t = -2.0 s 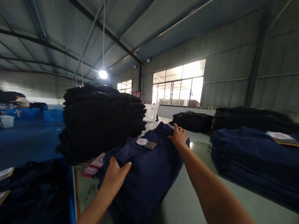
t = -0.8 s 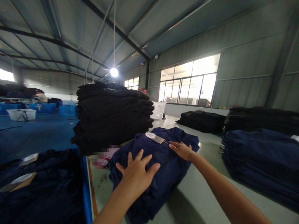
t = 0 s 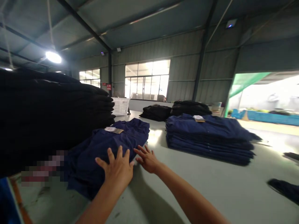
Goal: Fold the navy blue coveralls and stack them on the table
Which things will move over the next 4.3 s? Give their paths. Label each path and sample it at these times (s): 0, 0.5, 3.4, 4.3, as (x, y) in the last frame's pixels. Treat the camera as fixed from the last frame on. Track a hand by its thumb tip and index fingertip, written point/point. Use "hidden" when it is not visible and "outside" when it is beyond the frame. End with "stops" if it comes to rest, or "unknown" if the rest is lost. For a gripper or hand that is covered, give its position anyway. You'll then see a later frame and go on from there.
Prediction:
left hand: (129, 161)/(127, 150) (217, 213)/(220, 204) (198, 197)/(205, 179) (174, 178)/(167, 162)
right hand: (135, 159)/(134, 149) (243, 221)/(230, 202) unknown

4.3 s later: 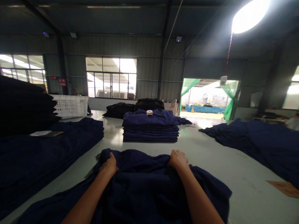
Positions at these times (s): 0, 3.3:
navy blue coveralls: (143, 190) (147, 185)
left hand: (116, 167)/(113, 155) (121, 157)/(120, 149)
right hand: (169, 165)/(170, 155) (172, 171)/(167, 166)

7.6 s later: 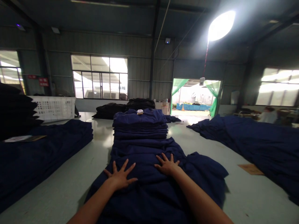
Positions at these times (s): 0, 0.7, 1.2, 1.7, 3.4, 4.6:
navy blue coveralls: (149, 187) (145, 180) (146, 180) (144, 178) (148, 181) (147, 182)
left hand: (135, 179)/(133, 165) (174, 178)/(171, 166) (181, 160)/(172, 148) (166, 161)/(172, 152) unknown
right hand: (155, 164)/(157, 155) (192, 160)/(188, 156) (185, 148)/(184, 146) (187, 165)/(184, 165) (181, 157)/(178, 156) (178, 169)/(172, 166)

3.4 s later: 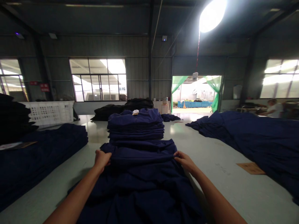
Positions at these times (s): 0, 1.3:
right hand: (175, 158)/(173, 157) (171, 171)/(165, 169)

